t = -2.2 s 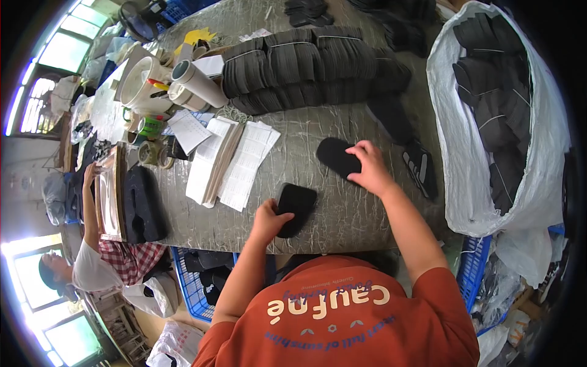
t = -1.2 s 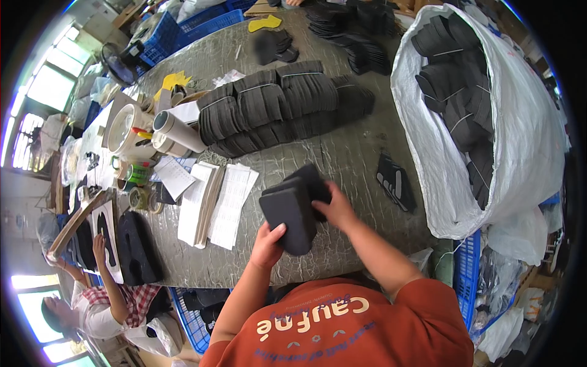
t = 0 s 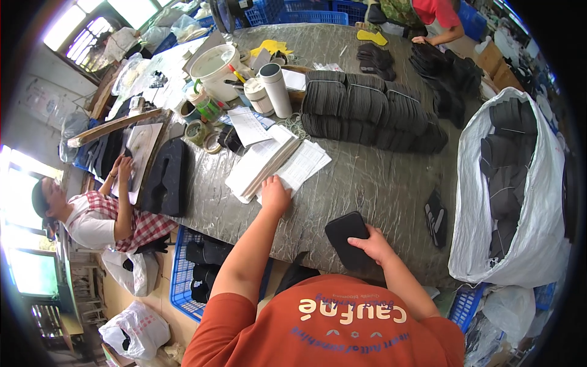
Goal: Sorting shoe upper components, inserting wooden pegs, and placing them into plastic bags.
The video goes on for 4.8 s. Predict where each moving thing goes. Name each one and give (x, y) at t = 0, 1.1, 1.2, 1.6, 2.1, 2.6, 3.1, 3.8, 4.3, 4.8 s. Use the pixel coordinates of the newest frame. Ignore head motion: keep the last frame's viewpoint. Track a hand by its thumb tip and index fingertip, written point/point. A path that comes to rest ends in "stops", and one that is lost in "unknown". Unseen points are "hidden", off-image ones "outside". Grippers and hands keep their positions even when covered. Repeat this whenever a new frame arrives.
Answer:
thick stack of black rounded pads: (349, 239) (349, 243) (348, 244) (345, 251) (345, 251) (345, 251) (345, 251) (350, 246) (363, 178) (364, 165)
printed paper sheet: (298, 167) (290, 199) (290, 198) (292, 194) (302, 219) (303, 233) (295, 207) (271, 183) stops
thin pile of paper forms: (308, 165) (301, 192) (301, 191) (309, 186) stops
bunch of black shoe uppers with grey stripes: (436, 219) (436, 219) (436, 219) (436, 219) (436, 219) (436, 219) (436, 219) (428, 211) (409, 224) (379, 222)
left hand: (288, 189)/(277, 178) (269, 202)/(268, 199) (267, 200)/(265, 195) (274, 201)/(269, 193) (281, 218)/(284, 212) (308, 221)/(304, 226) (294, 179)/(291, 181) (335, 243)/(319, 228) (346, 172)/(330, 156) (342, 222)/(346, 217)
right hand: (350, 240)/(364, 225) (355, 235)/(363, 218) (350, 224)/(356, 210) (330, 212)/(332, 206) (332, 214)/(336, 208) (319, 235)/(320, 229) (369, 221)/(374, 213) (411, 225)/(432, 218) (409, 224)/(415, 213) (398, 223)/(390, 209)

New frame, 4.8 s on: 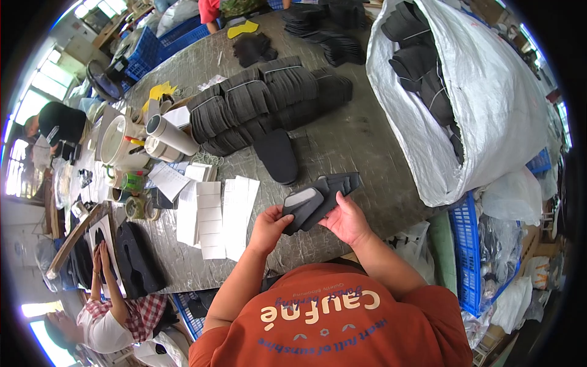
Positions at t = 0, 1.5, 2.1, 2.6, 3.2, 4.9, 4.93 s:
bunch of black shoe uppers with grey stripes: (321, 200) (306, 209) (306, 212) (306, 215) (300, 213) stops
left hand: (290, 218)/(291, 212) (256, 226)/(254, 220) (253, 221)/(256, 213) (284, 234)/(282, 227) (262, 227)/(262, 221) (274, 231)/(272, 228) (274, 230)/(272, 227)
right hand: (339, 192)/(325, 182) (318, 203)/(306, 199) unknown

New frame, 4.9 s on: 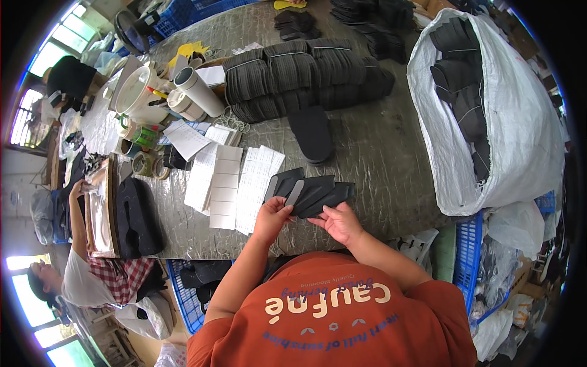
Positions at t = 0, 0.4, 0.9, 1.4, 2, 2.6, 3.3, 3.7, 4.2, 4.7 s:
large crumpled clear plastic bag: hidden hidden hidden hidden (495, 243) (495, 243) (495, 243) (487, 240) (502, 262) (489, 243)
left hand: (291, 207)/(289, 204) (285, 205)/(284, 204) (289, 207)/(287, 203) (282, 190)/(275, 193) (381, 218)/(384, 214) (430, 212)/(444, 207) (427, 206)/(441, 207) (424, 206)/(437, 207) (427, 207)/(441, 209) (429, 209)/(441, 210)
right hand: (323, 208)/(319, 196) (322, 208)/(320, 196) (321, 210)/(316, 204) (322, 229)/(318, 232) (478, 272)/(478, 273) (488, 260)/(491, 257) (488, 290)/(498, 290) (487, 234)/(488, 233) (494, 282)/(500, 282) (494, 246)/(497, 245)

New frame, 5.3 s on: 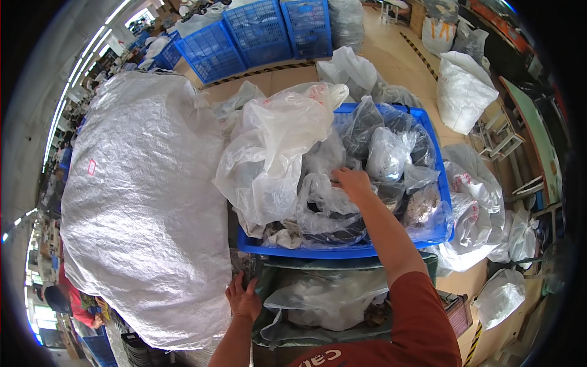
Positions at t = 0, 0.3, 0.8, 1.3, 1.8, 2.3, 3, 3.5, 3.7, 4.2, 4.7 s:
small grey adhesive strip: hidden hidden hidden hidden hidden (334, 234) (270, 332) outside outside outside outside
large crumpled clear plastic bag: (326, 165) (343, 164) (397, 160) (391, 186) (349, 225) (354, 218) (377, 127) (325, 175) (338, 189) stops
left hand: (252, 294)/(255, 280) (252, 295)/(255, 282) (253, 295)/(255, 281) (252, 293)/(254, 280) (352, 274)/(341, 257) (330, 245)/(327, 238) (261, 339)/(260, 336) outside/(271, 365) outside outside outside
right hand: (338, 186)/(338, 178) (365, 161)/(363, 160) (449, 177)/(441, 170) (431, 200)/(422, 191) (344, 232)/(348, 221) (344, 231)/(342, 226) (385, 116)/(388, 105) (351, 174)/(350, 168) (380, 154)/(377, 143) outside outside

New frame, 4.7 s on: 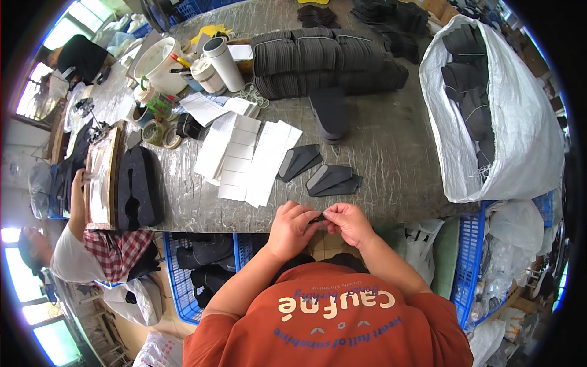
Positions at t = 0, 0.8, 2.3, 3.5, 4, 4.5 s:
small grey adhesive strip: (318, 218) (316, 211) hidden (292, 213) (297, 224) (304, 217)
left hand: (314, 223)/(315, 214) (316, 214)/(317, 206) (336, 220)/(332, 218) (283, 223)/(280, 220) (286, 230)/(284, 230) (302, 230)/(298, 230)
right hand: (326, 214)/(325, 215) (326, 212)/(322, 212) (371, 223)/(361, 227) (336, 182)/(334, 164) (330, 228)/(329, 215) (331, 228)/(328, 221)

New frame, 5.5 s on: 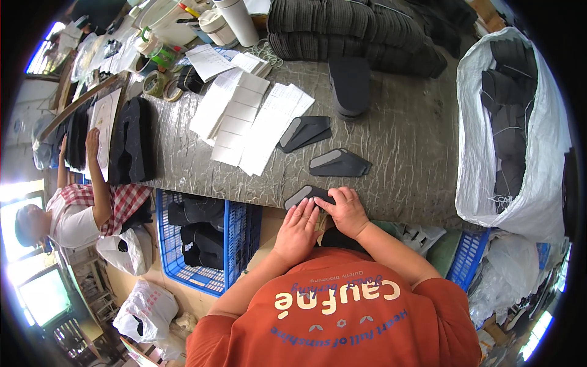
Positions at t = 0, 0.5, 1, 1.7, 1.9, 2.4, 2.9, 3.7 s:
single black shoe upper piece: (308, 197) (312, 196) (310, 185) (333, 154) stops
clear bag of tan and white pieces: hidden hidden hidden (460, 305) (460, 305) (461, 306) (470, 261) (478, 291)
left hand: (317, 234)/(316, 210) (304, 222)/(306, 204) (292, 161)/(289, 142) (413, 217)/(420, 219) (432, 256)/(439, 259) (458, 300)/(459, 302) (487, 244)/(489, 242) (498, 275)/(496, 273)
right hand: (329, 210)/(317, 201) (330, 208)/(325, 195) (341, 192)/(348, 170) (436, 303)/(442, 307) (445, 319)/(446, 325) (442, 323)/(444, 327) (444, 323)/(447, 327) (440, 327)/(443, 329)

